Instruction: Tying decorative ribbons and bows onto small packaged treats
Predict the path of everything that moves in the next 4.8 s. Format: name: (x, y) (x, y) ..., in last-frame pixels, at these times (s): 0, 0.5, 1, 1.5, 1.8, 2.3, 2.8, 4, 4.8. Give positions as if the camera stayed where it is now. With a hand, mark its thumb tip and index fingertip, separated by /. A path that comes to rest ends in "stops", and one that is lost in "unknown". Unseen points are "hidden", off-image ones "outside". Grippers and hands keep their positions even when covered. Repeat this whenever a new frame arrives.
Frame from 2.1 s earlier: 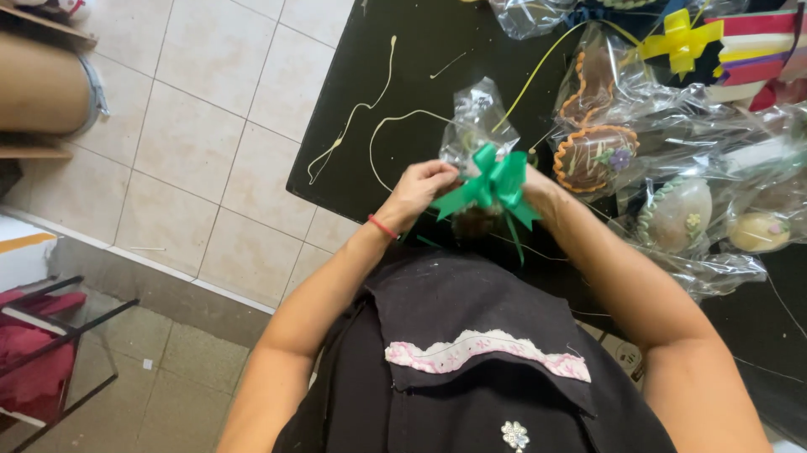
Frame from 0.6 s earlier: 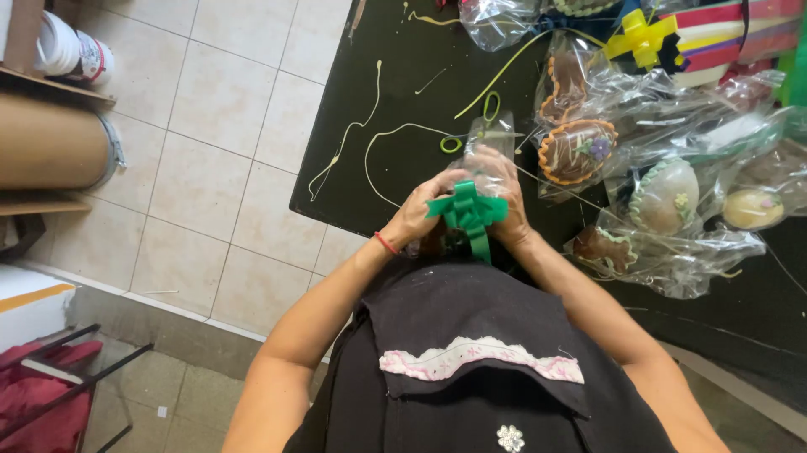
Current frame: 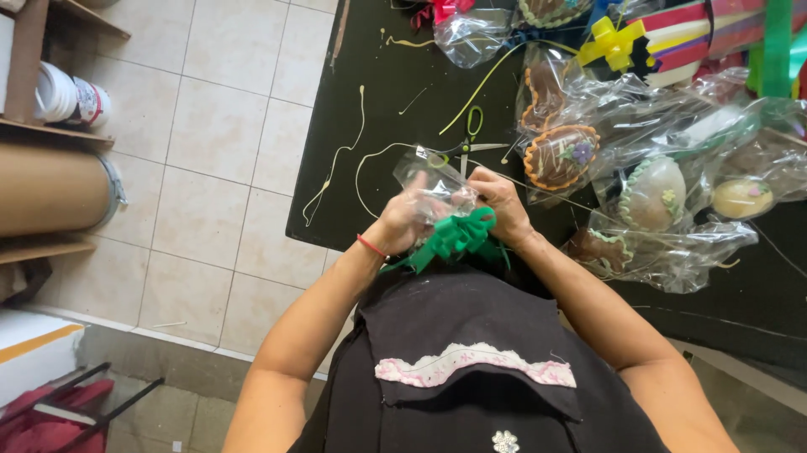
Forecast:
small chocolate treat in cellophane bag: (438, 208) (435, 219) (443, 229) (435, 224) (431, 225) (439, 232) (439, 228) (432, 204) (431, 184)
green ribbon bow: (459, 235) (467, 236) (476, 241) (457, 247) (456, 247) (466, 242) (471, 236) (463, 231) (440, 156)
left hand: (419, 175)/(443, 208) (451, 223)/(460, 212) (460, 222)/(467, 217) (446, 216)/(446, 209) (446, 214)/(447, 209) (451, 214)/(450, 216) (443, 207)/(442, 211) (346, 141)/(368, 164) (305, 110)/(323, 143)
right hand: (454, 196)/(463, 206) (465, 186)/(466, 199) (449, 188)/(448, 204) (450, 220)/(453, 204) (452, 224)/(446, 201) (455, 225)/(449, 209) (456, 216)/(461, 219) (448, 218)/(447, 220) (474, 180)/(474, 177)

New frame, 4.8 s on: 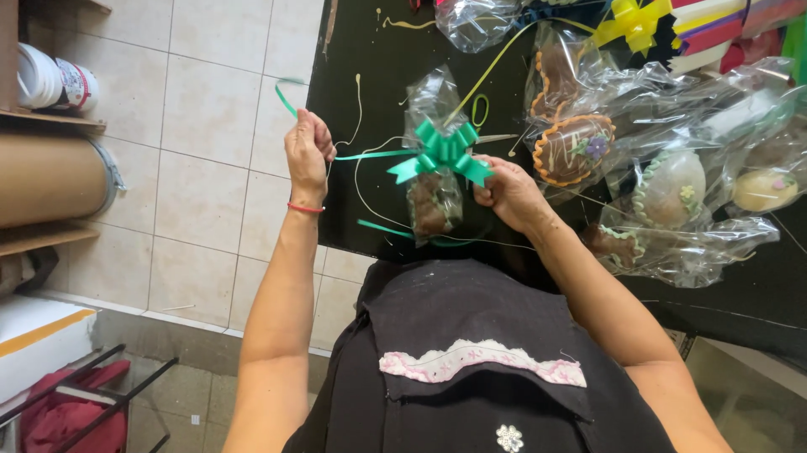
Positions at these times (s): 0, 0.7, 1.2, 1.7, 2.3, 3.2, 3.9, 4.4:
small chocolate treat in cellophane bag: (434, 182) (448, 190) (440, 206) (441, 209) (430, 200) (423, 193) (416, 191) (417, 185)
green ribbon bow: (444, 152) (476, 177) (463, 174) (449, 173) (428, 198) (413, 215) (415, 201) (417, 197)
left hand: (297, 107)/(319, 141) (281, 93)/(299, 139) (250, 108)/(273, 153) (420, 180)/(425, 190) (417, 184)/(431, 184) (430, 189)/(437, 188) (420, 166)/(431, 160) (410, 164)/(420, 162)
right hand: (480, 177)/(480, 173) (508, 145)/(517, 172) (496, 157)/(506, 178) (458, 174)/(471, 145) (447, 205)/(437, 203) (436, 208)/(434, 213) (428, 198)/(425, 194) (431, 205)/(429, 182)

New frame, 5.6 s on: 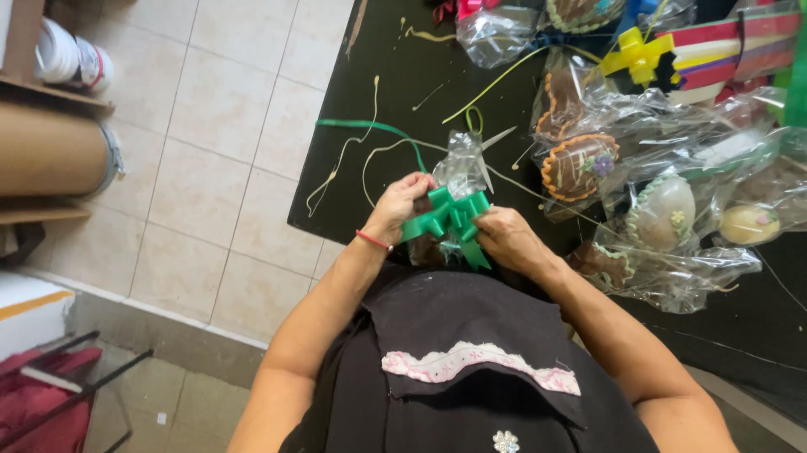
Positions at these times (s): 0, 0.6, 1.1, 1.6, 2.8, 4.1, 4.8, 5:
small chocolate treat in cellophane bag: (448, 208) (426, 193) (429, 197) (436, 200) (440, 198) stops
green ribbon bow: (451, 215) (437, 226) (445, 231) (453, 232) (451, 228) (457, 209) stops
left hand: (428, 178)/(433, 185) (436, 189)/(439, 188) (458, 187)/(461, 192) (453, 207)/(454, 202) (448, 193)/(447, 189) (410, 154)/(414, 166) (326, 120)/(346, 169) (265, 119)/(284, 155)
right hand: (479, 234)/(482, 238) (463, 190)/(458, 181) (441, 178)/(434, 163) (459, 180)/(445, 178) (454, 198)/(456, 199) (473, 208)/(463, 194) (465, 204)/(473, 220) (475, 205)/(484, 219)

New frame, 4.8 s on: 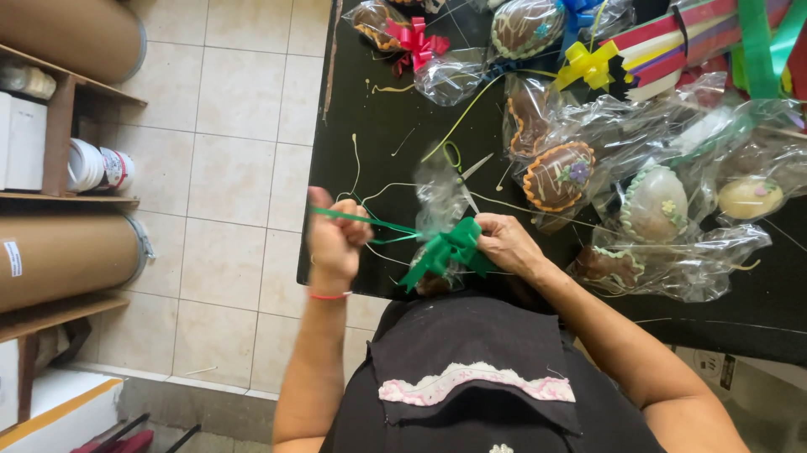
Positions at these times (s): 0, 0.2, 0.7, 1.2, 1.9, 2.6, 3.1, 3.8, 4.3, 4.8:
small chocolate treat in cellophane bag: (438, 233) (437, 230) (437, 242) (432, 240) (363, 253) (335, 316) (396, 291) (355, 276) (332, 291) (327, 306)
green ribbon bow: (453, 248) (452, 245) (439, 218) (436, 213) (366, 220) (354, 298) (411, 294) (365, 247) (386, 315) (380, 325)
green-handled scissors: (459, 176) (459, 176) (459, 176) (459, 176) (461, 178) (435, 181) (457, 221) (497, 227) (440, 278) (436, 278)
left hand: (312, 187)/(339, 226) (261, 196)/(283, 224) (347, 212)/(316, 204) (441, 221)/(429, 220) (379, 228)/(372, 219) (354, 308)/(363, 285) (419, 309)/(398, 305) (382, 261)/(381, 241) (388, 302)/(375, 278) (369, 327)/(357, 313)
right hand: (458, 235)/(469, 248) (468, 234)/(480, 246) (462, 224)/(472, 235) (435, 200)/(436, 188) (458, 197)/(472, 163) (428, 206)/(435, 177) (452, 249)/(441, 207) (488, 247)/(476, 218) (429, 283)/(418, 271) (419, 274)/(421, 285)

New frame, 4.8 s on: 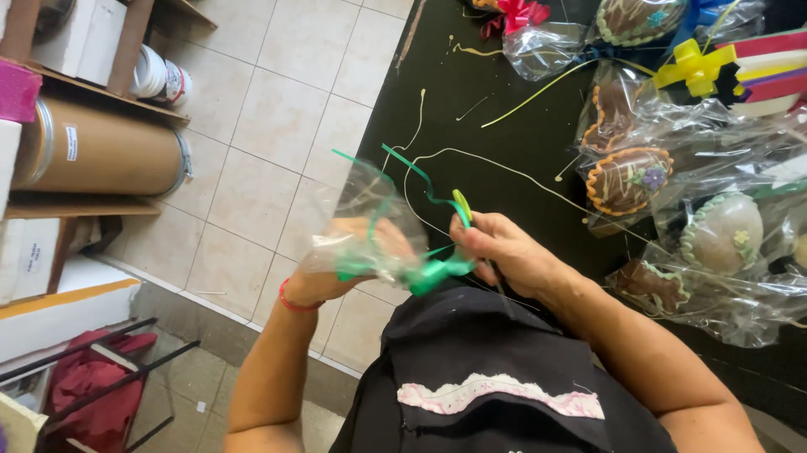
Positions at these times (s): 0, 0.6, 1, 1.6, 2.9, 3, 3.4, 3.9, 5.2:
small chocolate treat in cellophane bag: (363, 239) (295, 235) (370, 237) (450, 315) (377, 219) (379, 212) (382, 169) (387, 176) (445, 72)
green ribbon bow: (410, 271) (326, 256) (358, 272) (414, 326) (380, 236) (388, 234) (405, 155) (411, 176) (470, 32)
green-handled scissors: (477, 239) (747, 181) (613, 182) (441, 254) hidden hidden (523, 234) (500, 212) (529, 226)
left hand: (399, 270)/(390, 254) (318, 262)/(314, 240) (356, 281)/(349, 270) (401, 305)/(394, 308) (366, 254)/(354, 249) (387, 249)/(364, 249) (414, 181)/(413, 165) (401, 197)/(398, 187) (476, 38)/(472, 15)
right hand: (461, 230)/(458, 244) (737, 176)/(739, 196) (555, 208)/(549, 194) (429, 304)/(441, 253) unknown

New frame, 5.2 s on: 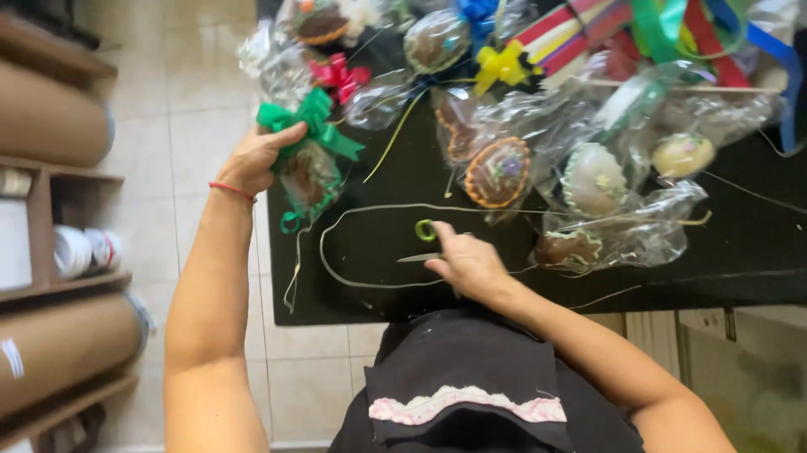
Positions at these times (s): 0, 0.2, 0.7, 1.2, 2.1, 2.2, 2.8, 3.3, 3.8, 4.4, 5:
small chocolate treat in cellophane bag: (303, 161) (317, 159) (321, 153) (315, 158) stops
green ribbon bow: (306, 122) (324, 126) (336, 120) (321, 124) stops
green-handled scissors: (439, 252) (432, 243) (459, 228) (457, 225) (373, 219) stops
wrapped chocolate egg with orange icing border: (498, 172) (498, 172) (498, 172) (492, 175) (461, 249) (459, 260) (437, 287) (436, 283) (436, 283) (422, 292) (410, 301)
left hand: (310, 128)/(300, 110) (330, 132)/(323, 123) (337, 132)/(327, 130) (472, 259)/(472, 234) (438, 228)/(430, 225) (445, 239)/(445, 234) (434, 248)/(442, 240) (371, 262)/(400, 246) (414, 297)/(411, 294) (385, 293)/(392, 281) (380, 288)/(369, 288)
right hand: (429, 266)/(436, 226) (428, 258)/(432, 215) (545, 164)/(562, 155) (530, 187)/(532, 158) (472, 226)/(462, 215) (465, 233)/(455, 227) (431, 248)/(432, 242) (434, 245)/(425, 248) (422, 248)/(414, 260) (404, 266)/(399, 259) (391, 277)/(384, 271)

